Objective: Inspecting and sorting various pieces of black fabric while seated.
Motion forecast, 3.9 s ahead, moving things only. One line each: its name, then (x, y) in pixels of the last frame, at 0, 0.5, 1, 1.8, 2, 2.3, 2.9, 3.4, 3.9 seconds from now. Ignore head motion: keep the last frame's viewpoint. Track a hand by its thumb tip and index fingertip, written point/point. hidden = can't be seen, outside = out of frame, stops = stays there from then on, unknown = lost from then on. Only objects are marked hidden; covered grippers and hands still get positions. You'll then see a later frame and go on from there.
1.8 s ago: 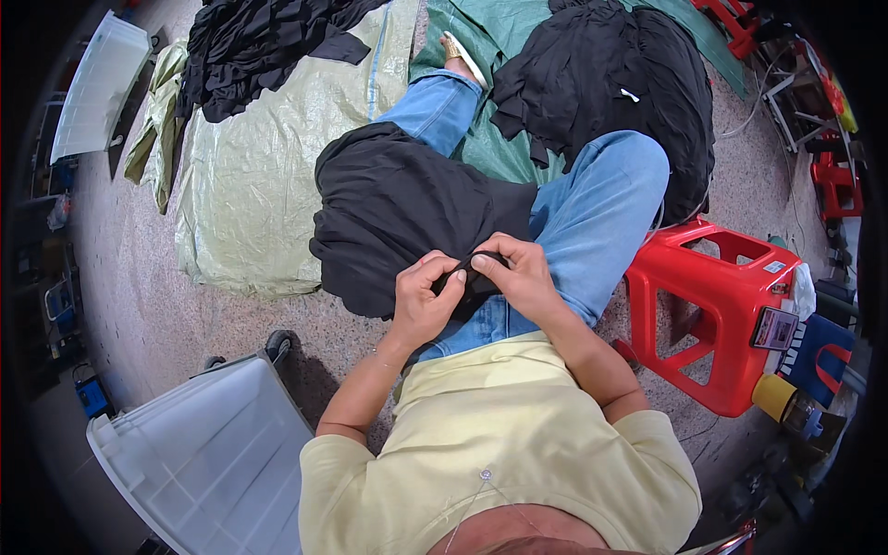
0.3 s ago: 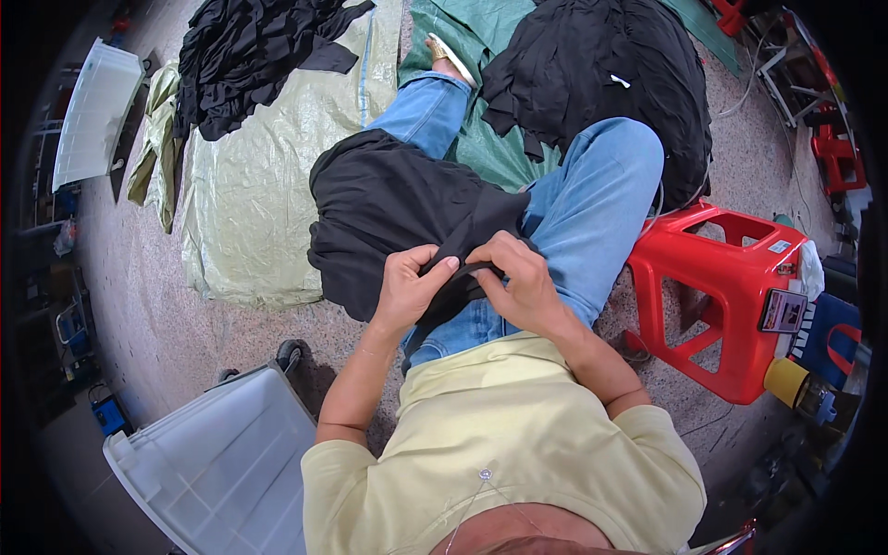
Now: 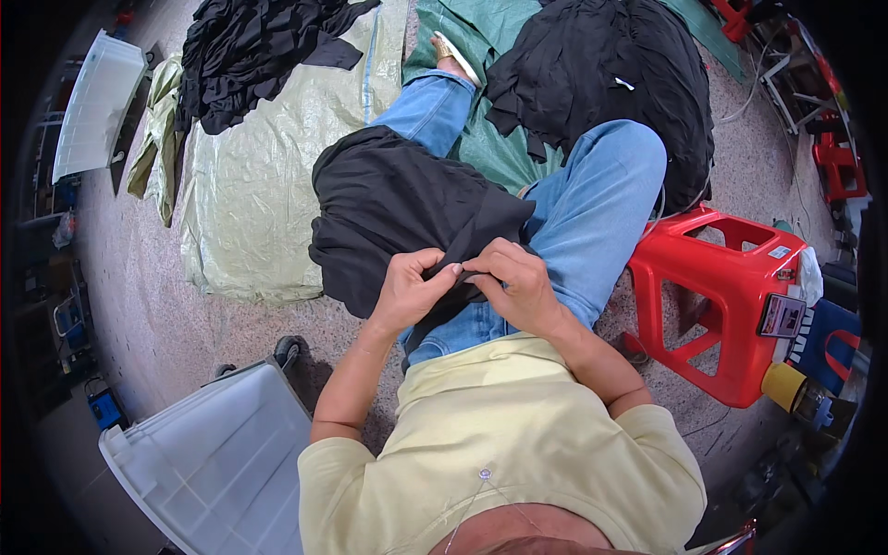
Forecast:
black buttoned garment: (423, 239) (421, 238) (423, 237) (425, 217) (428, 219) (432, 226) (426, 229) (423, 233) (422, 235)
left hand: (457, 266)/(456, 276) (458, 284)/(452, 278) (458, 285)/(452, 283) (462, 263)/(433, 253) (467, 251)/(457, 248) (471, 241)/(475, 246) (467, 256)/(467, 253) (465, 265)/(464, 269) (467, 280)/(465, 279)
right hand: (480, 276)/(474, 265) (481, 277)/(474, 271) (470, 275)/(469, 275) (464, 312)/(461, 305) (464, 309)/(461, 297) (483, 268)/(485, 258) (485, 275)/(484, 262) stops

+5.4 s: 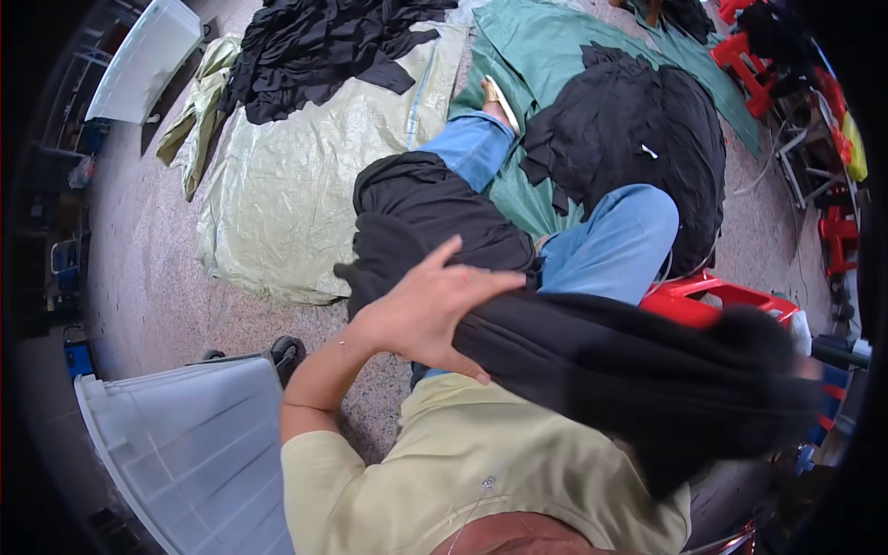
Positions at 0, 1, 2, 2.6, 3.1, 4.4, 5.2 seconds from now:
black buttoned garment: hidden (449, 248) (406, 333) (453, 259) (479, 209) (472, 252) (464, 257)
left hand: (480, 375)/(521, 279) (433, 234)/(429, 232) (193, 357)/(169, 346) (425, 257)/(428, 248) (483, 243)/(482, 241) (486, 278)/(484, 287) (480, 305)/(480, 295)
right hand: (656, 344)/(636, 314) (544, 245)/(526, 223) (612, 249)/(623, 240) (504, 259)/(496, 233) (602, 141)/(589, 119) (502, 299)/(505, 289) (500, 302)/(501, 293)

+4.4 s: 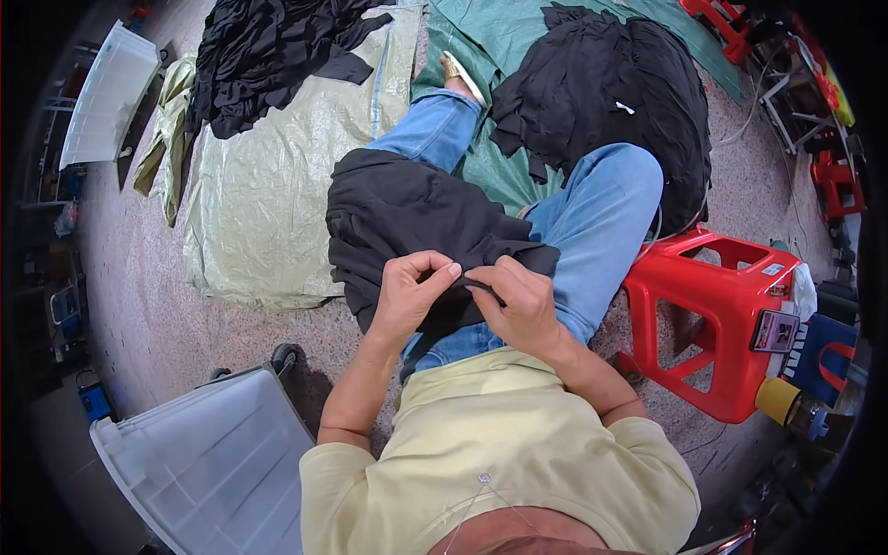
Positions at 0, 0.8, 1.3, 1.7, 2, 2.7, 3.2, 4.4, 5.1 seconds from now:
black buttoned garment: (433, 243) (428, 249) (428, 250) (429, 249) (432, 239) (392, 245) (396, 249) (425, 252) (427, 246)
left hand: (457, 265)/(457, 274) (456, 293)/(455, 283) (453, 287)/(451, 292) (449, 278)/(437, 309) (473, 262)/(470, 271) (460, 252)/(448, 254) (466, 286)/(459, 297) (458, 282)/(460, 286) (475, 261)/(469, 255)
right hand: (476, 286)/(476, 275) (475, 289)/(475, 279) (465, 284)/(467, 283) (450, 331)/(444, 324) (451, 315)/(450, 308) (484, 287)/(482, 280) (482, 291)/(479, 286) (471, 278)/(471, 279) (467, 310)/(471, 301)

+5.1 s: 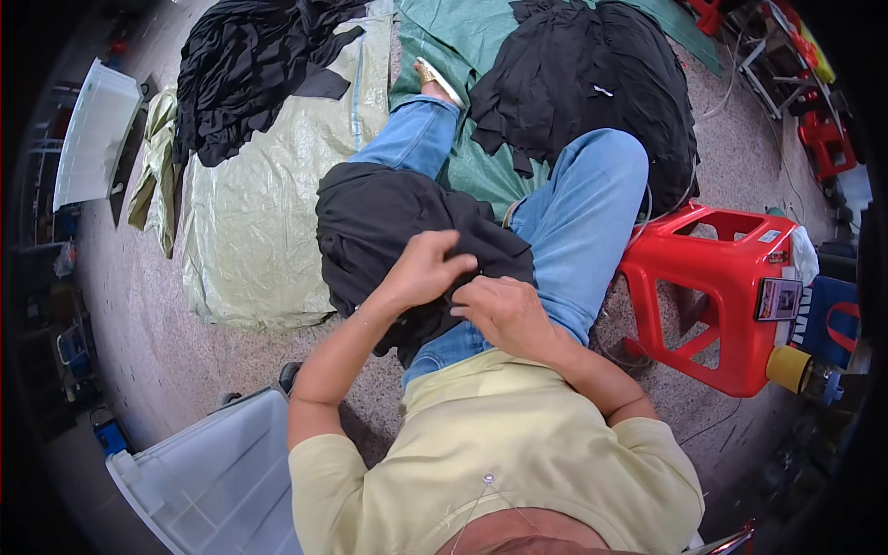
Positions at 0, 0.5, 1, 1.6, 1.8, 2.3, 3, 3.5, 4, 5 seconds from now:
left hand: (467, 261)/(461, 256) (457, 248)/(462, 246) (456, 271)/(460, 269) (459, 282)/(470, 282) (460, 285)/(471, 282) (457, 268)/(463, 268) (468, 277)/(474, 277) (468, 290)/(454, 299) (467, 303)/(463, 297) (459, 281)/(465, 278)
right hand: (462, 310)/(465, 301) (472, 282)/(474, 269) (472, 283)/(476, 276) (473, 292)/(473, 279) (476, 294)/(476, 281) (475, 312)/(476, 306) (478, 298)/(479, 289) (481, 298)/(478, 287) (480, 297)/(478, 286) (469, 290)/(475, 292)

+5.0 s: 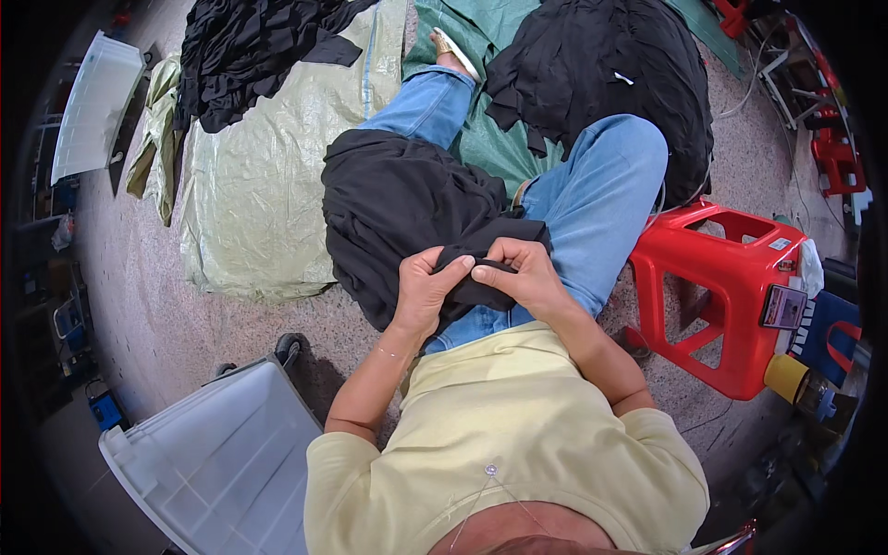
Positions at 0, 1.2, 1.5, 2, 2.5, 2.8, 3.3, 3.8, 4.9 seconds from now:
black buttoned garment: (427, 236) (252, 4) outside hidden hidden hidden hidden hidden hidden
black buttoned garment: hidden (421, 215) (421, 215) (421, 215) (401, 254) (371, 335) (444, 200) (433, 202) (419, 226)

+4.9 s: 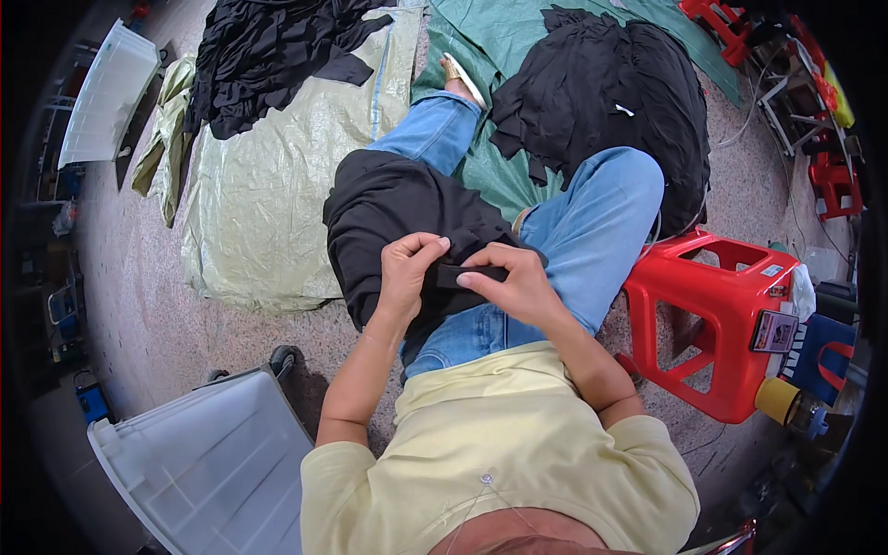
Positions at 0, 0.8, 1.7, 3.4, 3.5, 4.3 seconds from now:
left hand: (444, 241)/(446, 243) (455, 250)/(456, 251) (460, 269)/(461, 269) (468, 254)/(470, 261) (466, 253)/(468, 259) (463, 269)/(462, 277)
right hand: (468, 273)/(473, 267) (475, 263)/(476, 253) (475, 268)/(475, 259) (471, 295)/(482, 281) (473, 293)/(483, 280) (482, 281)/(480, 274)

